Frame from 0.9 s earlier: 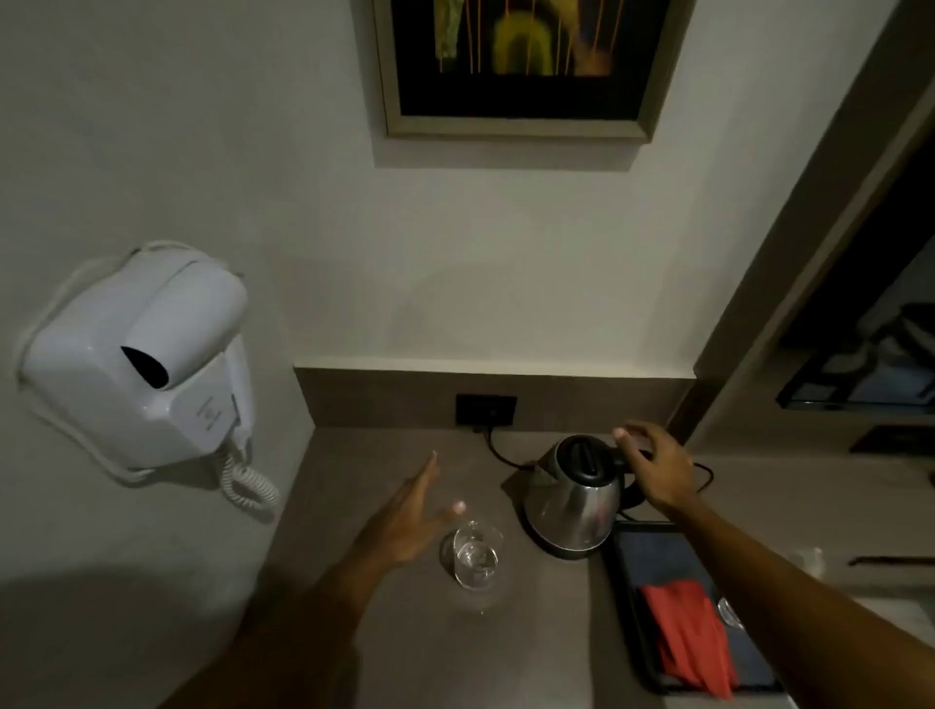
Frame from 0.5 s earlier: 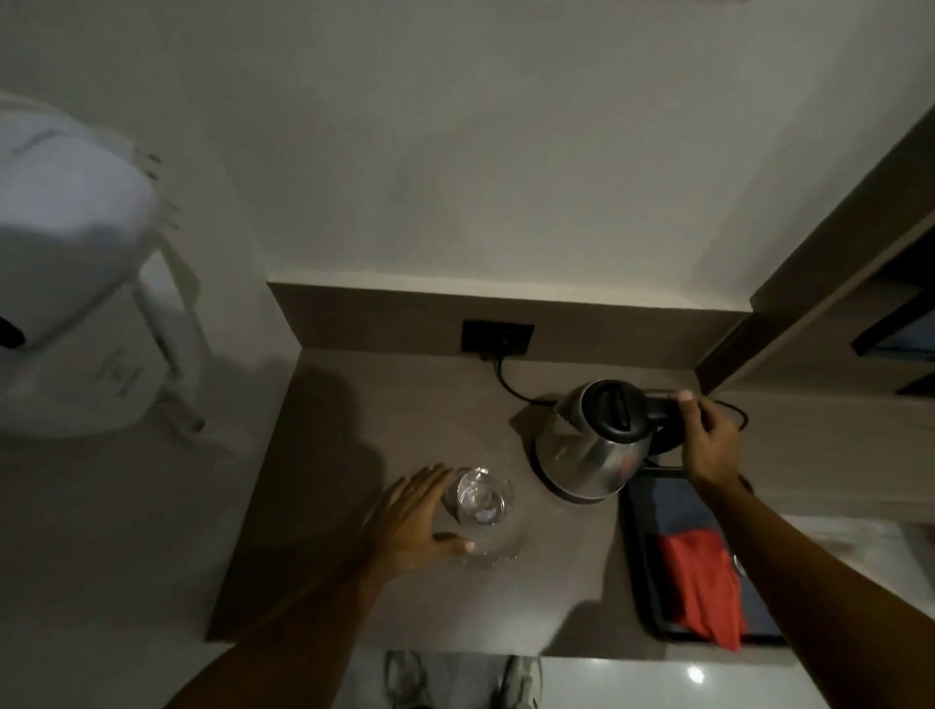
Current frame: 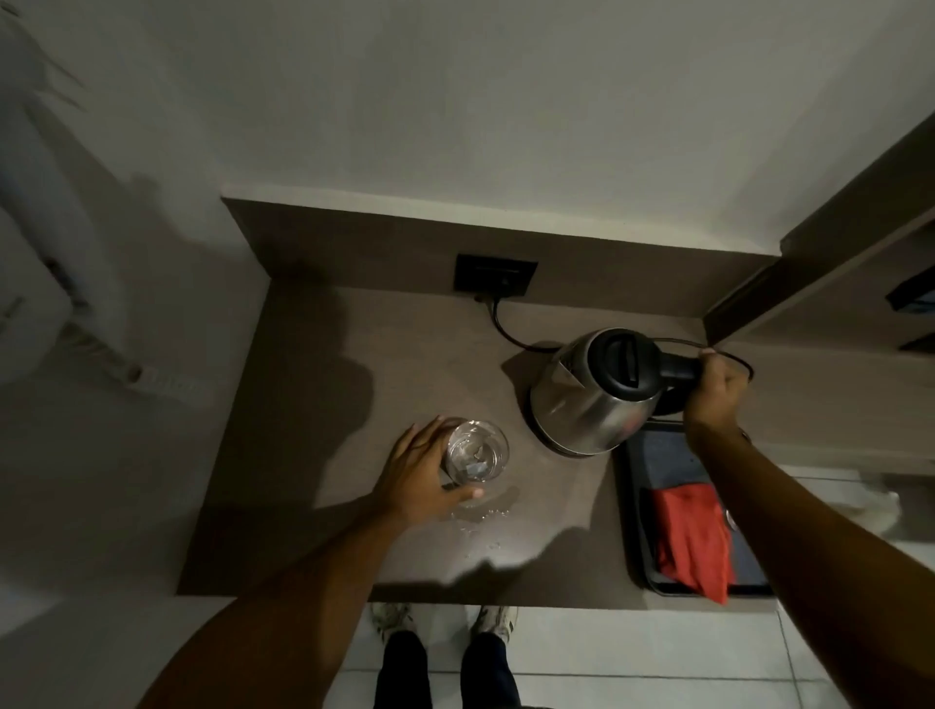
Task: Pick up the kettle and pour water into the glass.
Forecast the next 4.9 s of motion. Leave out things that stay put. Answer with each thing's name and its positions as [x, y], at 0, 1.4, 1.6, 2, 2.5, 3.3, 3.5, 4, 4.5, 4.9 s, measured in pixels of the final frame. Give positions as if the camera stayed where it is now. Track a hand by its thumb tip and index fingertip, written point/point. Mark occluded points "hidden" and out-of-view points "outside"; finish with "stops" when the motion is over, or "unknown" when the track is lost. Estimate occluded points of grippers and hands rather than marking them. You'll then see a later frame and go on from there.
steel electric kettle: [602, 392] [562, 406] [557, 403] [557, 397] [558, 396] [558, 398] [557, 399] [555, 401] [580, 425] [598, 398]
right hand: [700, 351]/[682, 374] [554, 359]/[589, 377] [544, 356]/[583, 373] [525, 356]/[575, 367] [516, 358]/[575, 363] [509, 357]/[568, 362] [508, 355]/[568, 362] [524, 343]/[577, 361] [659, 372]/[647, 400] [708, 369]/[682, 388]

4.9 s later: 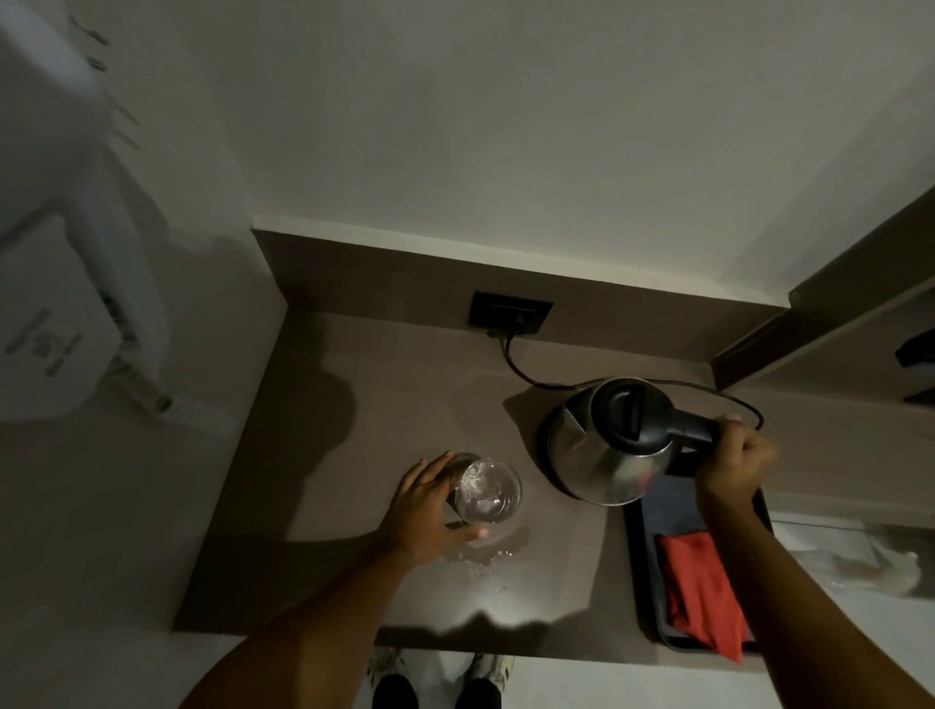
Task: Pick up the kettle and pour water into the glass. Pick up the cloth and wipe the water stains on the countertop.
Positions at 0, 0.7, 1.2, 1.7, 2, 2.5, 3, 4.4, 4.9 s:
red cloth: [704, 591] [704, 591] [700, 572] [623, 544] [544, 516] [535, 528] [440, 612] [501, 567] [409, 570]
left hand: [486, 532]/[463, 459] [488, 529]/[464, 458] [490, 530]/[470, 459] [418, 506]/[412, 451] [380, 512]/[363, 459] stops
right hand: [724, 418]/[699, 437] [741, 414]/[707, 414] [664, 570]/[701, 543] [609, 573]/[626, 524] [533, 553]/[557, 495] [512, 565]/[531, 517] [435, 655]/[435, 608] [465, 618]/[499, 561] [389, 621]/[402, 557]

